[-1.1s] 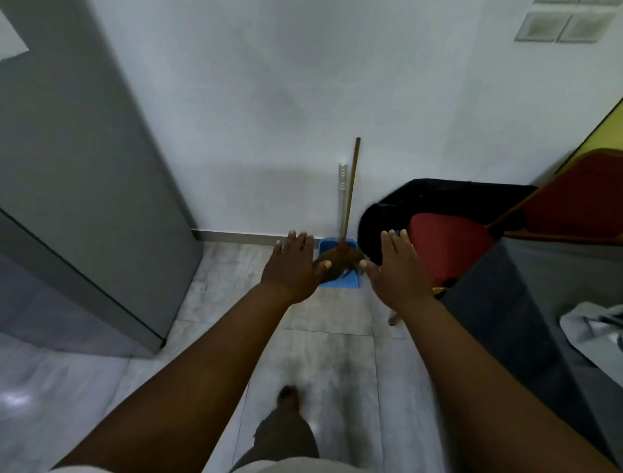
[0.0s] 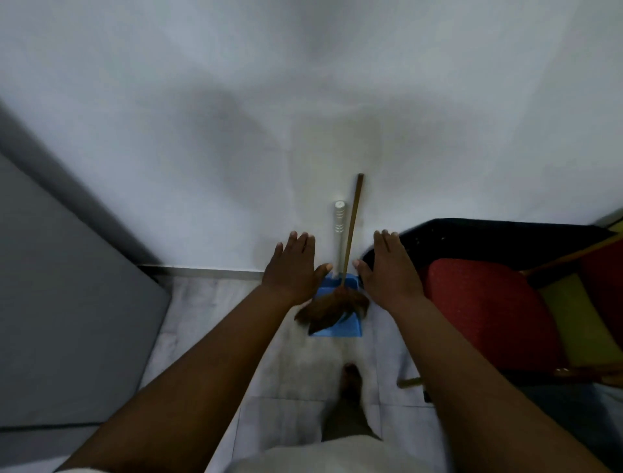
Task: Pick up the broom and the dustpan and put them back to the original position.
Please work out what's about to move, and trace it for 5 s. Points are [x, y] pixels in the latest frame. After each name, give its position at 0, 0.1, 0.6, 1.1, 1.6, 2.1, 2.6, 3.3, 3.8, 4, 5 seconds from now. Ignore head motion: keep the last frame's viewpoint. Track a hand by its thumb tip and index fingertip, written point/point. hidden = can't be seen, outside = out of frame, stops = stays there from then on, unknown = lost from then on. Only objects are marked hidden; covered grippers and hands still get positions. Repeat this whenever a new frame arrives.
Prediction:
wooden-handled straw broom: [349, 250] [349, 250] [349, 250] [349, 250] [354, 245] [351, 253] [326, 232] [257, 215] [214, 273] [191, 313] outside
blue dustpan with white handle: [336, 285] [336, 285] [336, 285] [336, 285] [335, 284] [338, 285] [313, 278] [266, 272] [250, 320] [240, 351] outside
left hand: [328, 258]/[310, 229] [332, 241]/[315, 216] [342, 220]/[327, 204] [338, 218]/[325, 212] [345, 216]/[337, 211] [340, 224]/[334, 218] [308, 193]/[303, 188] [241, 180]/[235, 176] [192, 243]/[174, 244] [163, 297]/[140, 300] outside
right hand: [357, 253]/[381, 226] [360, 236]/[381, 211] [361, 213]/[376, 197] [352, 210]/[364, 206] [349, 204]/[353, 208] [346, 209]/[351, 211] [314, 171]/[319, 175] [233, 153]/[239, 158] [172, 220]/[179, 222] [133, 281]/[143, 279] unknown

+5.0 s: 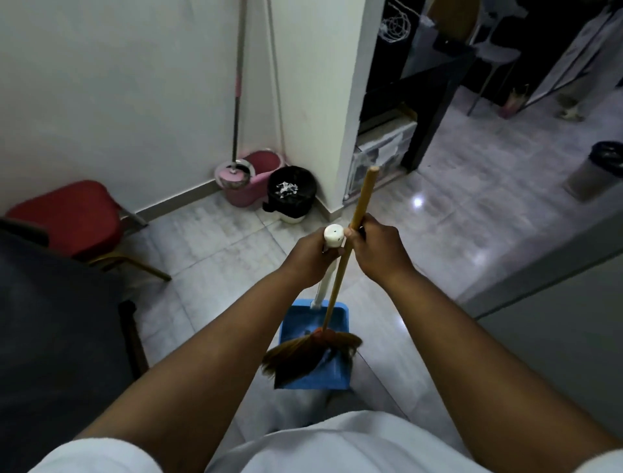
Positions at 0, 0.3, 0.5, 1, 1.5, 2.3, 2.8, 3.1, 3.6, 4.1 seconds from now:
wooden-handled straw broom: [340, 273] [288, 227] [271, 203] [236, 162] [191, 127] [166, 93] [166, 106] [162, 111] [160, 116] [162, 118]
blue dustpan with white handle: [314, 317] [277, 275] [265, 250] [239, 204] [193, 166] [170, 123] [167, 129] [165, 134] [163, 138] [165, 143]
left hand: [337, 248]/[336, 235] [283, 207]/[280, 196] [264, 184]/[261, 173] [223, 143]/[219, 134] [181, 110]/[179, 104] [162, 89]/[157, 87] [163, 106]/[160, 105] [160, 112]/[156, 111] [156, 114]/[151, 115] [154, 118]/[148, 120]
right hand: [343, 225]/[344, 228] [283, 184]/[284, 187] [263, 161]/[266, 165] [218, 120]/[222, 124] [174, 88]/[177, 92] [154, 69]/[158, 73] [159, 86]/[162, 90] [156, 95]/[159, 98] [152, 100]/[156, 103] [153, 103]/[158, 105]

